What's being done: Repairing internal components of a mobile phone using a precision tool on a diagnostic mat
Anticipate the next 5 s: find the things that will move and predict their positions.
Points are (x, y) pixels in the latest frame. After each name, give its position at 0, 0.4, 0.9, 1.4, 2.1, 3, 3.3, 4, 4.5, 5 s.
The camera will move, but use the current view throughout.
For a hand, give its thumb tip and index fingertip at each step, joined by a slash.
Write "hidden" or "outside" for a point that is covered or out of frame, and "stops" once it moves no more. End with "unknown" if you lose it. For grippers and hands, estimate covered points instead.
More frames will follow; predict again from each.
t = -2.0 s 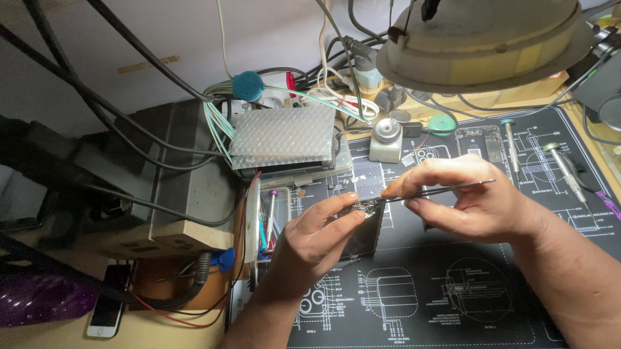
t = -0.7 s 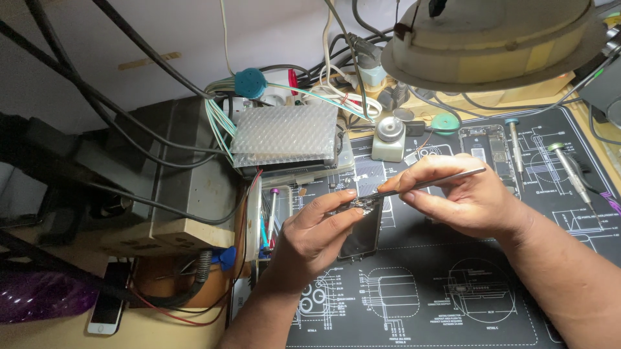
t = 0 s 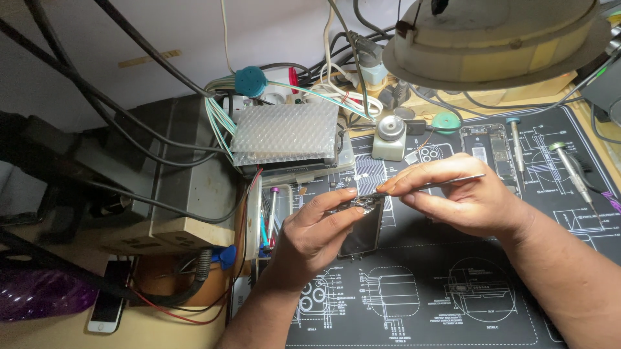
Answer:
metal tweezers: (428, 185) (427, 188) (428, 185) (430, 184) (429, 184) (434, 194) (436, 195) (441, 197) (434, 195) (428, 189)
right hand: (407, 200)/(392, 196) (406, 201)/(392, 196) (408, 200)/(394, 196) (408, 201)/(393, 195) (405, 200)/(389, 193) (408, 210)/(389, 199) (408, 210)/(390, 200) (414, 211)/(396, 201) (408, 210)/(388, 198) (404, 204)/(389, 190)

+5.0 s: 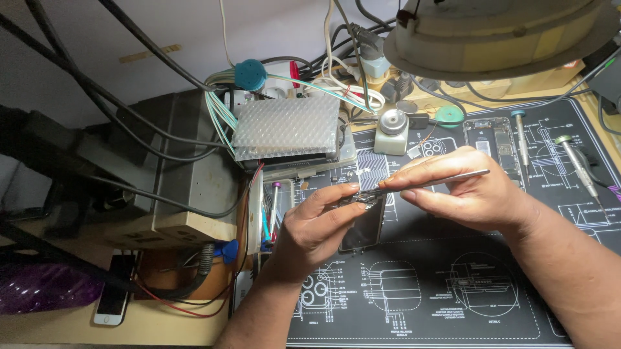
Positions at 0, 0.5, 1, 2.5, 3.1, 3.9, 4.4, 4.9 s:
metal tweezers: (431, 182) (427, 188) (417, 184) (417, 186) (414, 186) (413, 186) stops
right hand: (406, 198)/(390, 184) (398, 202)/(383, 187) (387, 192)/(378, 185) (387, 196)/(378, 186) (391, 195)/(381, 183) stops

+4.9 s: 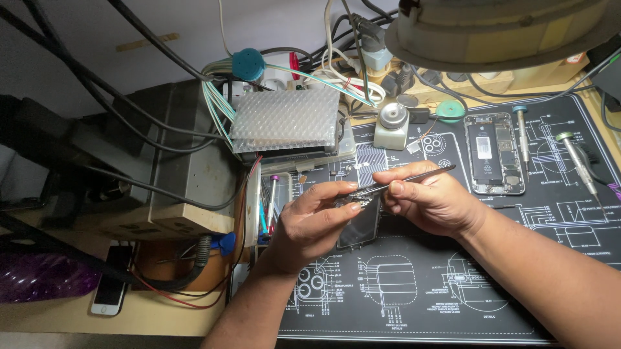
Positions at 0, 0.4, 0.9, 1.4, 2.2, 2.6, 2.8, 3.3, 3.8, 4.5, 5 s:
metal tweezers: (408, 179) (413, 181) (415, 182) (418, 183) (419, 185) (433, 165) (435, 155) (383, 163) (355, 169) (354, 172) (386, 169)
phone screen assembly with metal backplate: (359, 219) (359, 218) (358, 218) (360, 218) (358, 218) (349, 217) (351, 230) (352, 250) (349, 254) stops
small flex cable component: hidden hidden hidden hidden (364, 196) (372, 177) (370, 162) (336, 175) (319, 187) (324, 186) (326, 185)
left hand: (348, 213)/(361, 209) (348, 212)/(358, 209) (351, 208)/(350, 185) (356, 209)/(360, 192) (353, 210)/(351, 185) (346, 199)/(336, 169) (346, 203)/(347, 180) (347, 222)/(342, 207) (320, 200)/(315, 185) (315, 200)/(320, 181) (317, 196)/(323, 182)
right hand: (391, 191)/(380, 178) (395, 193)/(383, 180) (396, 192)/(385, 183) (399, 194)/(387, 185) (399, 200)/(387, 193) (412, 171)/(401, 161) (410, 154)/(401, 148) (354, 167)/(352, 166) (330, 177)/(330, 178) (332, 179)/(331, 179) (357, 180)/(354, 177)

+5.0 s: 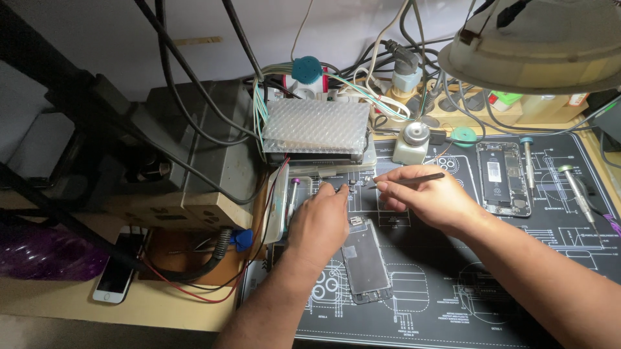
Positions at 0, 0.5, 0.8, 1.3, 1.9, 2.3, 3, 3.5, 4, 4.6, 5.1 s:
metal tweezers: (408, 180) (456, 187) (469, 197) (454, 209) (453, 206) (441, 202) (448, 205) (412, 246) (415, 248) (404, 252) (408, 249)
phone screen assembly with metal backplate: (365, 260) (365, 260) (365, 260) (367, 258) (375, 237) (388, 232) (379, 220) stops
left hand: (342, 199)/(346, 188) (350, 203)/(351, 202) (360, 235)/(354, 212) (362, 223)/(357, 220) (376, 203)/(372, 205) (394, 218)/(382, 176) (348, 178)/(394, 172) (337, 173)/(379, 169) (339, 173)/(380, 169) (346, 174)/(381, 171) (351, 175)/(378, 171)
right hand: (380, 188)/(375, 186) (427, 193)/(419, 183) (438, 199)/(431, 187) (428, 212)/(419, 202) (427, 203)/(409, 194) (414, 218)/(406, 197) (420, 216)/(422, 205) (400, 256)/(401, 253) (396, 254)/(402, 247) (394, 260)/(401, 258) (398, 259)/(409, 256)

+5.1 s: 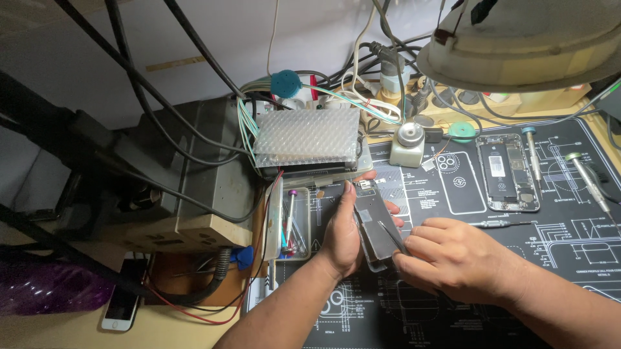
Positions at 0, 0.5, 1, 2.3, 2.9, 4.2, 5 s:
metal tweezers: (408, 256) (410, 254) (423, 252) (446, 230) (451, 230) (465, 248) (486, 208)
phone screen assembly with metal backplate: (375, 224) (374, 225) (376, 222) (389, 222) (397, 227) (392, 239) (390, 255)
left hand: (345, 183)/(373, 176) (348, 184)/(377, 176) (347, 187)/(370, 170) (367, 243)/(379, 183) (376, 247)/(379, 190) (357, 200)/(384, 172) (371, 192)/(418, 241)
right hand: (399, 268)/(411, 263) (395, 267)/(403, 258) (401, 262)/(409, 251) (398, 259)/(430, 231) (404, 265)/(433, 236) (434, 249)/(425, 235) (442, 191)/(445, 181)

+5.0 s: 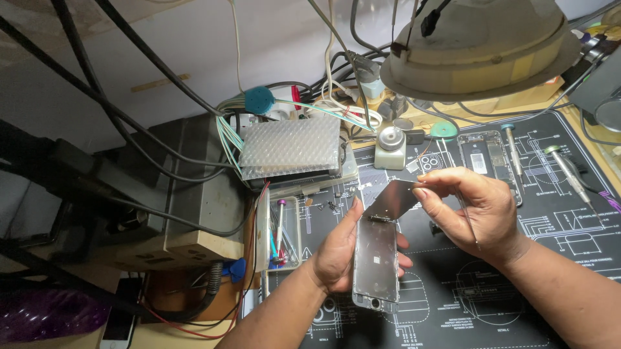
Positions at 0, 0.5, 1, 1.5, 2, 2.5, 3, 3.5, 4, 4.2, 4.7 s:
metal tweezers: (464, 208) (439, 233) (413, 268) (431, 246) (428, 203) (425, 211) (429, 221) (434, 222) (432, 229) (437, 238) (431, 250)
phone screen assembly with metal backplate: (376, 260) (372, 251) (349, 241) (357, 254) (360, 257) (363, 257) (363, 258) (361, 265) (364, 261) stops
left hand: (356, 198)/(404, 243) (341, 192)/(390, 199) (298, 198)/(369, 189) (319, 243)/(378, 196) (322, 250)/(382, 198) (333, 258)/(381, 198) (333, 264)/(382, 196) (315, 266)/(384, 203) (325, 265)/(384, 199) (331, 269)/(386, 201) (338, 268)/(391, 203)
right hand: (421, 194)/(424, 184) (409, 246)/(409, 237) (390, 293)/(383, 268) (408, 243)/(401, 230) (408, 217)/(397, 213) (404, 223)/(394, 215) (405, 233)/(394, 219) (418, 237)/(410, 220) (408, 240)/(405, 223) (407, 241)/(402, 225) (403, 245)/(394, 233)

